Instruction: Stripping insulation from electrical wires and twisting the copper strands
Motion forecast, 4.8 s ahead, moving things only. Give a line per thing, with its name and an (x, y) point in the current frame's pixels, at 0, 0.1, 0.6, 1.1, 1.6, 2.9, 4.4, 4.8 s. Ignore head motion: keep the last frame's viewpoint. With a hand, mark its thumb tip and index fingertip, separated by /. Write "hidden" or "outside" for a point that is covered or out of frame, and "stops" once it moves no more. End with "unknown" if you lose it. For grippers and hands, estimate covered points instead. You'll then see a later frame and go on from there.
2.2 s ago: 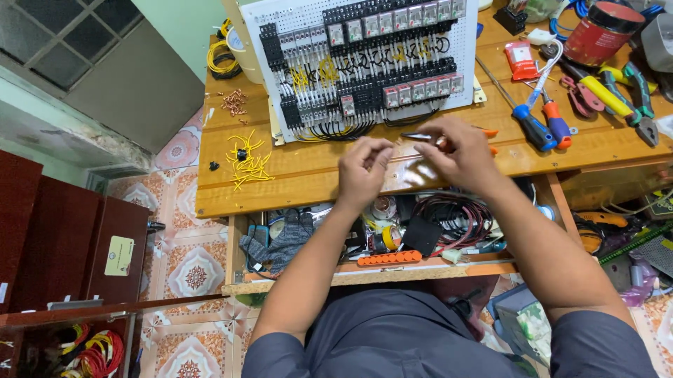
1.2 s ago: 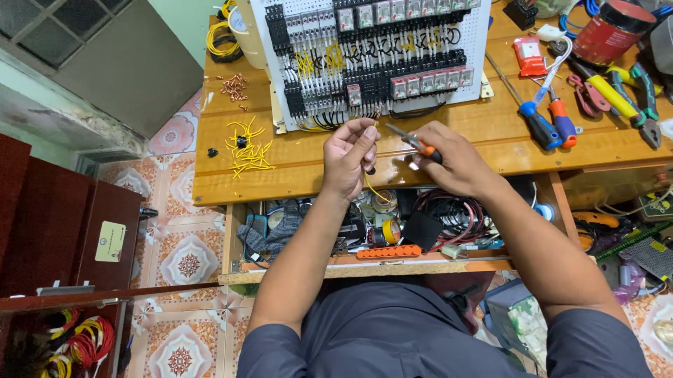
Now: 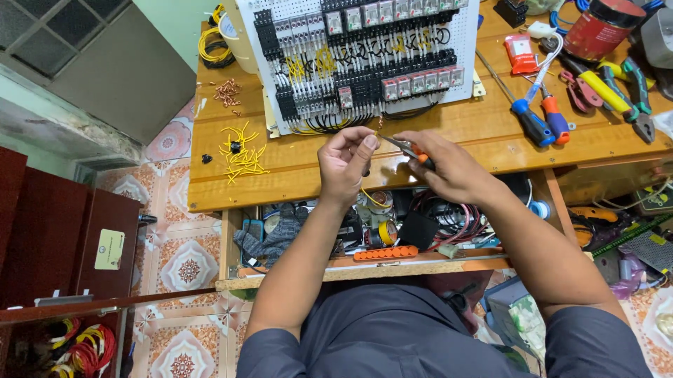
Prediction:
orange-handled needle-nose pliers: (416, 155) (416, 154) (414, 154) (409, 173) (405, 189) (449, 132) (434, 135) (432, 138)
long yellow wire: (363, 184) (363, 185) (366, 189) (360, 192) (366, 187) (341, 178) (405, 103) (421, 112)
left hand: (373, 137)/(370, 130) (376, 139)/(373, 132) (385, 141)/(383, 135) (370, 138)/(380, 133) (379, 167)/(387, 165) (254, 97)/(251, 103) (398, 107)/(401, 104) (413, 117)/(414, 116)
right hand: (409, 165)/(395, 132) (408, 166)/(396, 131) (403, 167)/(392, 135) (400, 185)/(389, 169) (396, 197)/(388, 194) (440, 151)/(442, 125) (418, 145)/(415, 115) (416, 149)/(414, 115)

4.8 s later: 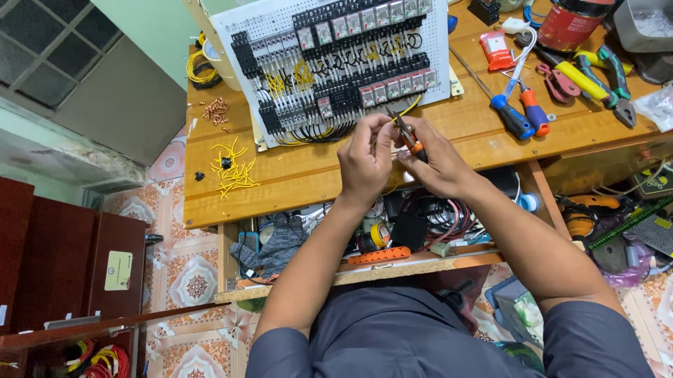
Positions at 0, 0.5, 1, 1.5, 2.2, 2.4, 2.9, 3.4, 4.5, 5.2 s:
orange-handled needle-nose pliers: (411, 142) (409, 144) (410, 148) (412, 146) (406, 147) (413, 145) (388, 180) (395, 164) (412, 148) (408, 147)
long yellow wire: (396, 118) (390, 121) (384, 132) (384, 139) (365, 162) (360, 144) (354, 170) (236, 194) (372, 163) (373, 143)
left hand: (388, 124)/(390, 122) (384, 125)/(387, 120) (388, 130)/(390, 125) (412, 156)/(390, 139) (393, 145)/(359, 165) (395, 140)/(367, 138) (369, 148)/(369, 142) (235, 148)/(223, 147) (383, 128)/(374, 118) (384, 132)/(385, 131)
right hand: (396, 153)/(391, 120) (393, 159)/(387, 123) (399, 163)/(392, 132) (406, 158)/(399, 135) (396, 167)/(391, 136) (404, 162)/(398, 129) (386, 194)/(365, 169) (391, 179)/(371, 151) (400, 162)/(392, 129) (402, 165)/(394, 132)

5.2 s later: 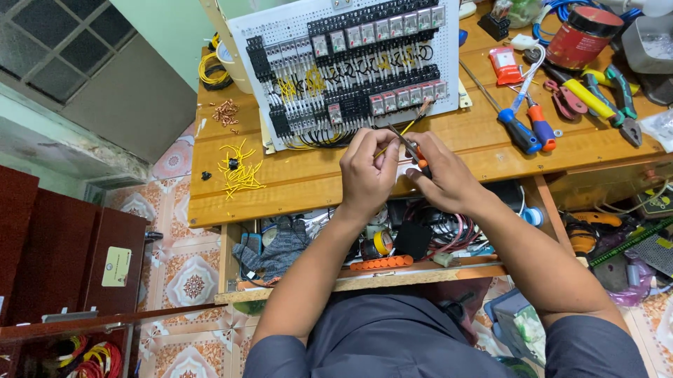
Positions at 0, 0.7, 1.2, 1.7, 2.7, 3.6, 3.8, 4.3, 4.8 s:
orange-handled needle-nose pliers: (416, 155) (419, 153) (414, 160) (414, 159) (415, 151) (425, 151) (416, 155) (387, 209) (381, 207)
long yellow wire: (383, 150) (391, 148) (393, 153) (375, 162) (385, 153) (367, 171) (358, 187) (335, 213) (274, 216)
left hand: (394, 140)/(395, 139) (399, 142)/(404, 144) (414, 157)/(389, 158) (408, 153)/(371, 163) (422, 161)/(394, 154) (406, 153)/(370, 171) (396, 149)/(380, 135) (371, 182)/(372, 170) (278, 149)/(276, 153)
right hand: (409, 174)/(403, 140) (422, 169)/(413, 140) (416, 178)/(402, 151) (407, 177)/(399, 144) (410, 176)/(399, 143) (411, 171)/(409, 138) (403, 183)/(398, 149) (387, 231)/(366, 221) (386, 230)/(355, 212)

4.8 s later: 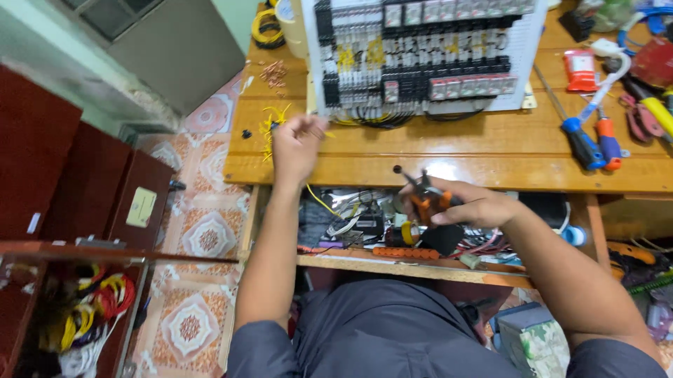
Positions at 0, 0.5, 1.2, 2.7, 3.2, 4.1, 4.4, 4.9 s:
orange-handled needle-nose pliers: (427, 197) (431, 182) (469, 151) (471, 148) (476, 148) (479, 147) (481, 148) (488, 151)
long yellow wire: (310, 187) (323, 168) (412, 152) (443, 144) (455, 135) (440, 143) (444, 142) (462, 136)
left hand: (327, 119)/(323, 123) (308, 115)/(319, 100) (421, 118)/(427, 90) (462, 130)/(467, 129) (460, 131)/(468, 133) (476, 141)/(438, 154) (475, 143)/(465, 133) (461, 140)/(467, 143)
right hand: (427, 222)/(398, 197) (427, 205)/(405, 175) (457, 170)/(455, 133) (461, 164)/(463, 129) (472, 157)/(472, 130) (463, 170)/(465, 130) (466, 168)/(465, 125) (473, 165)/(469, 129)

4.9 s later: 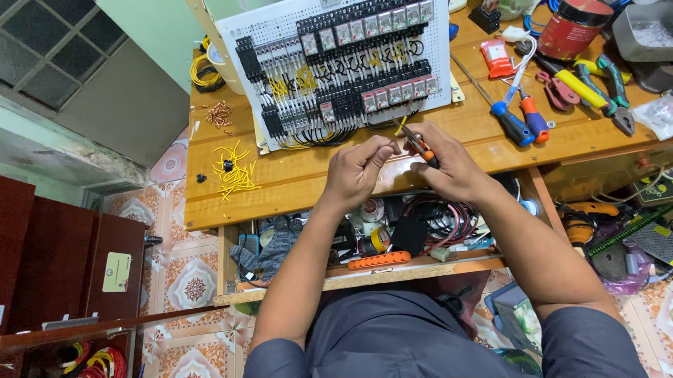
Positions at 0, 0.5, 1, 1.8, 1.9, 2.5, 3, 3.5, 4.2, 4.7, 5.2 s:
orange-handled needle-nose pliers: (423, 149) (420, 143) (414, 145) (419, 137) (403, 156) (382, 202) (385, 198) (384, 189) (401, 168) (404, 168) (410, 150)
long yellow wire: (391, 142) (389, 138) (382, 153) (353, 140) (345, 153) (339, 198) (248, 218) (244, 200) (359, 167) (375, 163) (371, 168)
left hand: (390, 147)/(398, 148) (425, 160)/(399, 142) (412, 145)/(377, 167) (379, 133)/(368, 125) (359, 129)/(356, 113) (363, 174)/(362, 158) (248, 154)/(243, 149) (225, 160)/(226, 143) (361, 123)/(365, 95) (369, 118)/(378, 100) (375, 138)/(385, 136)
right hand: (413, 165)/(401, 133) (426, 161)/(408, 128) (409, 172)/(398, 136) (410, 167)/(399, 133) (403, 187)/(386, 157) (389, 225)/(365, 217) (392, 214)/(367, 209) (389, 206)/(368, 200) (398, 181)/(380, 155) (396, 179)/(382, 160) (412, 166)/(400, 135)

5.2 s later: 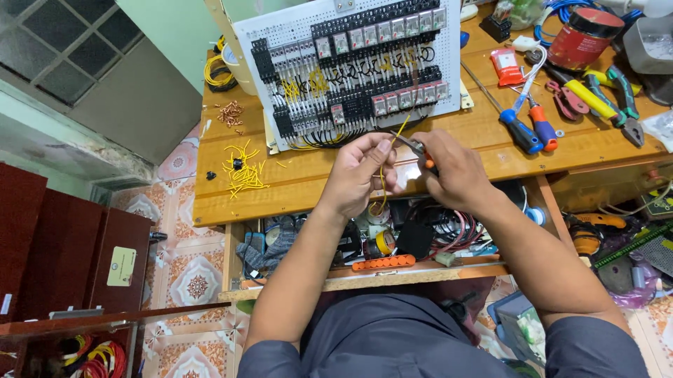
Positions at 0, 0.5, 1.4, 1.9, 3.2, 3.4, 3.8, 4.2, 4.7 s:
orange-handled needle-nose pliers: (422, 153) (420, 157) (421, 159) (421, 167) (424, 162) (417, 162) (420, 152) (428, 151) (432, 148)
long yellow wire: (383, 170) (387, 168) (396, 152) (394, 162) (394, 166) (393, 160) (385, 162) (388, 161) (398, 158)
left hand: (387, 140)/(398, 139) (396, 143)/(398, 142) (402, 146)/(408, 149) (421, 161)/(397, 164) (403, 153)/(412, 155) (430, 167)/(397, 170) (414, 153)/(384, 170) (408, 144)/(404, 138) (432, 164)/(414, 138)
right hand: (423, 169)/(412, 138) (414, 175)/(404, 140) (417, 173)/(412, 147) (415, 182)/(404, 155) (414, 178)/(407, 152) (410, 186)/(403, 154) (407, 181)/(402, 147) (423, 170)/(409, 137) (420, 162)/(417, 137)

